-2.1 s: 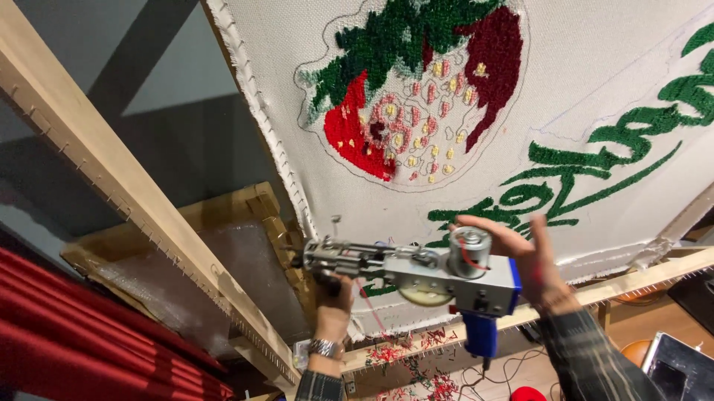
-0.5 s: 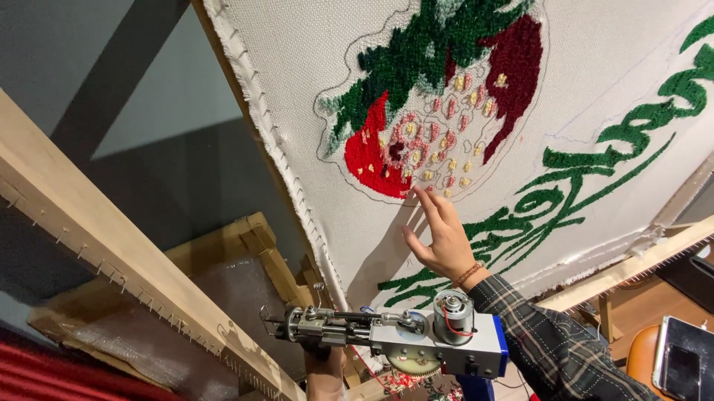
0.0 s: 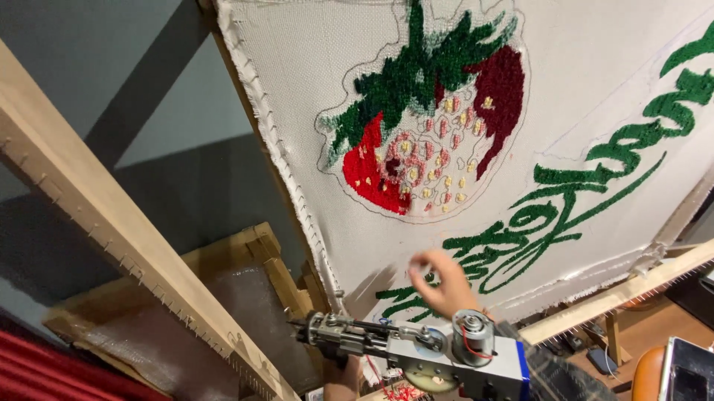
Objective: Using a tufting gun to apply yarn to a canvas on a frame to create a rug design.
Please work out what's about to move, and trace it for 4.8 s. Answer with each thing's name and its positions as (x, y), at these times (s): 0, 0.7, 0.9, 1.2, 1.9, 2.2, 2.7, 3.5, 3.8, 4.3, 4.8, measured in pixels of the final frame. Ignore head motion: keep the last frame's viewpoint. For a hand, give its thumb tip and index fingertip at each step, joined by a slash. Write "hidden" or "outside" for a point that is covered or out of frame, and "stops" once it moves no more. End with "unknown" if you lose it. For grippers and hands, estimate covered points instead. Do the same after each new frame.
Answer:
tufting gun with blue handle: (422, 351) outside outside outside outside outside outside outside outside outside outside
strand of red yarn: hidden hidden (491, 367) (610, 375) outside outside outside outside outside outside (459, 395)
left hand: (358, 347)/(355, 357) (435, 395)/outside outside outside outside outside outside outside outside outside outside
right hand: (410, 274)/(406, 266) (490, 331)/(478, 329) (536, 374)/(519, 374) (624, 320)/(617, 322) (617, 376)/(610, 377) outside outside outside outside/(494, 396) (462, 374)/(460, 371) (442, 345)/(442, 351)

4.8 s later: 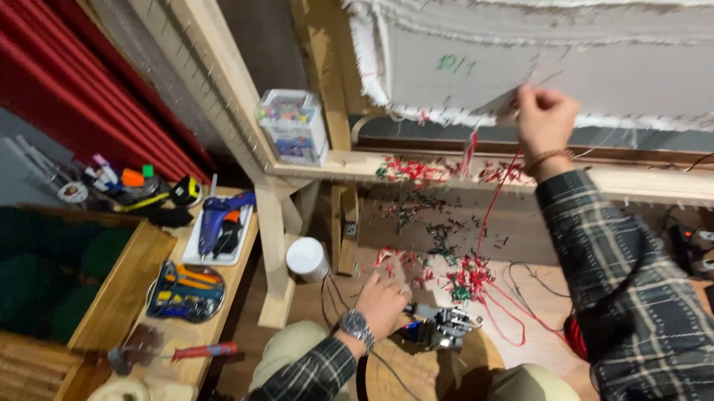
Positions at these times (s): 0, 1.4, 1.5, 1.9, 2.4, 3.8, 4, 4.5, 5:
strand of red yarn: (491, 206) (504, 305) (505, 304) (506, 306) (501, 326) (514, 307) (512, 310) stops
wire threader with yarn tassel: (471, 148) (476, 256) (482, 257) (482, 261) (473, 281) (458, 294) stops
left hand: (419, 325)/(405, 305) (472, 260)/(475, 247) (477, 263)/(486, 252) (479, 264)/(484, 260) (467, 284)/(472, 285) (455, 292)/(462, 292) stops
right hand: (519, 86)/(510, 100) (493, 261)/(489, 253) (491, 262)/(488, 253) (494, 269)/(490, 259) (490, 302)/(486, 296) (469, 320)/(467, 309) (467, 321)/(464, 310) (475, 326)/(469, 318) (471, 323)/(463, 318)

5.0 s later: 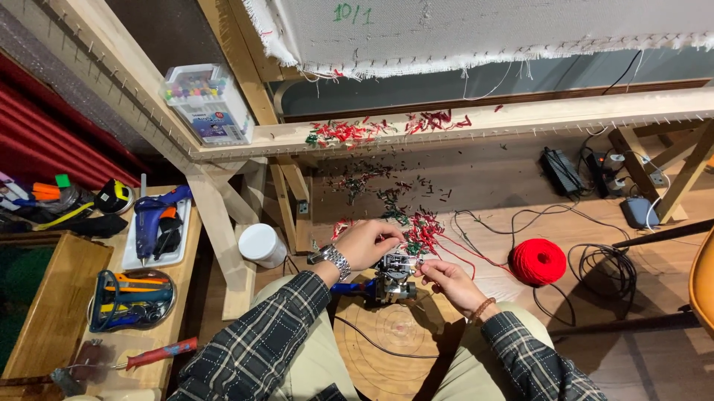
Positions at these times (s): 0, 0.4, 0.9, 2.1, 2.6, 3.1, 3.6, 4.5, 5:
strand of red yarn: (457, 252) (457, 250) (457, 246) (440, 261) (428, 256) (427, 255) (425, 256) (438, 264) (442, 256)
wire threader with yarn tassel: (408, 246) (409, 246) (405, 246) (375, 258) (393, 253) (392, 254) (394, 256) (424, 261) (437, 254)
left hand: (399, 240)/(406, 240) (398, 241)/(405, 241) (394, 241)/(402, 241) (366, 268)/(371, 255) (378, 261)/(386, 250) (379, 259)/(384, 249) (386, 264)/(390, 253) (399, 268)/(403, 250) (426, 257)/(430, 255)
right hand: (423, 267)/(415, 265) (424, 267)/(415, 262) (416, 265)/(415, 248) (432, 243)/(430, 231) (408, 263)/(403, 251) (406, 262)/(403, 253) (405, 264)/(403, 252) (434, 264)/(432, 260) (451, 262)/(451, 252)

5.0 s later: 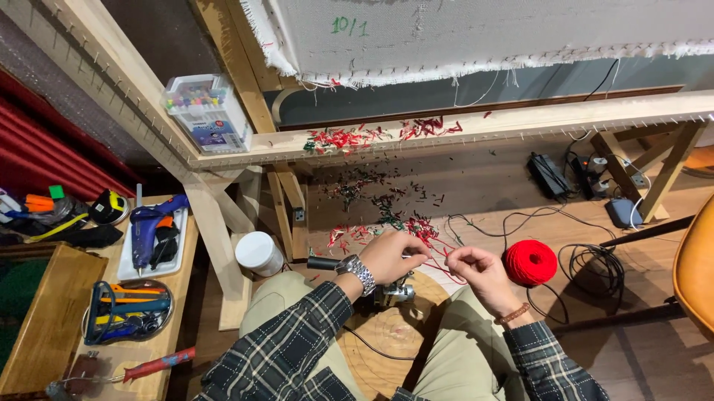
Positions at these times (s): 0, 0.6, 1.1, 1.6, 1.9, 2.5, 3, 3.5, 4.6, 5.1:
strand of red yarn: (440, 258) (434, 257) (436, 260) (425, 263) (427, 263) (421, 265) (414, 264) (413, 261) (447, 262) (447, 262)
wire threader with yarn tassel: (435, 256) (431, 257) (435, 261) (416, 261) (405, 260) (391, 260) (376, 260) (340, 257) (359, 217) (351, 178)
left hand: (425, 259)/(428, 258) (426, 257)/(432, 254) (434, 266)/(436, 260) (409, 275)/(406, 251) (392, 274)/(390, 251) (382, 265)/(385, 255) (363, 261)/(369, 256) (324, 260)/(330, 254) (333, 227)/(336, 221) (357, 213)/(350, 198)
right hand: (448, 263)/(448, 254) (439, 269)/(431, 254) (440, 269)/(435, 257) (433, 269)/(426, 260) (435, 268)/(429, 261) (424, 270)/(417, 262) (417, 272)/(410, 258) (414, 271)/(410, 257) (391, 224)/(387, 212) (401, 112)/(401, 117)

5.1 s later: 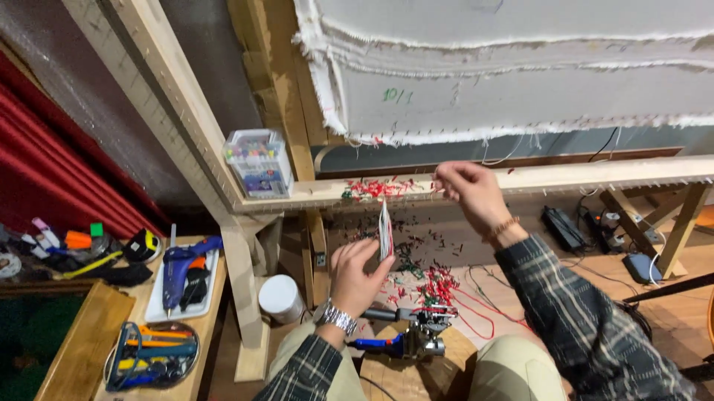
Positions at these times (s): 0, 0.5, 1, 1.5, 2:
tufting gun with blue handle: (417, 335) (417, 335) (417, 335) (420, 328) (418, 320)
wire threader with yarn tassel: (386, 226) (405, 137) stops
left hand: (391, 261)/(384, 246) (372, 273)/(372, 269) (389, 291)/(383, 283) (402, 323)/(391, 299) (387, 307)/(379, 311)
right hand: (438, 168)/(436, 172) (459, 95)/(455, 96) (448, 102)/(442, 106) (441, 178)/(438, 184) (484, 265)/(483, 268)

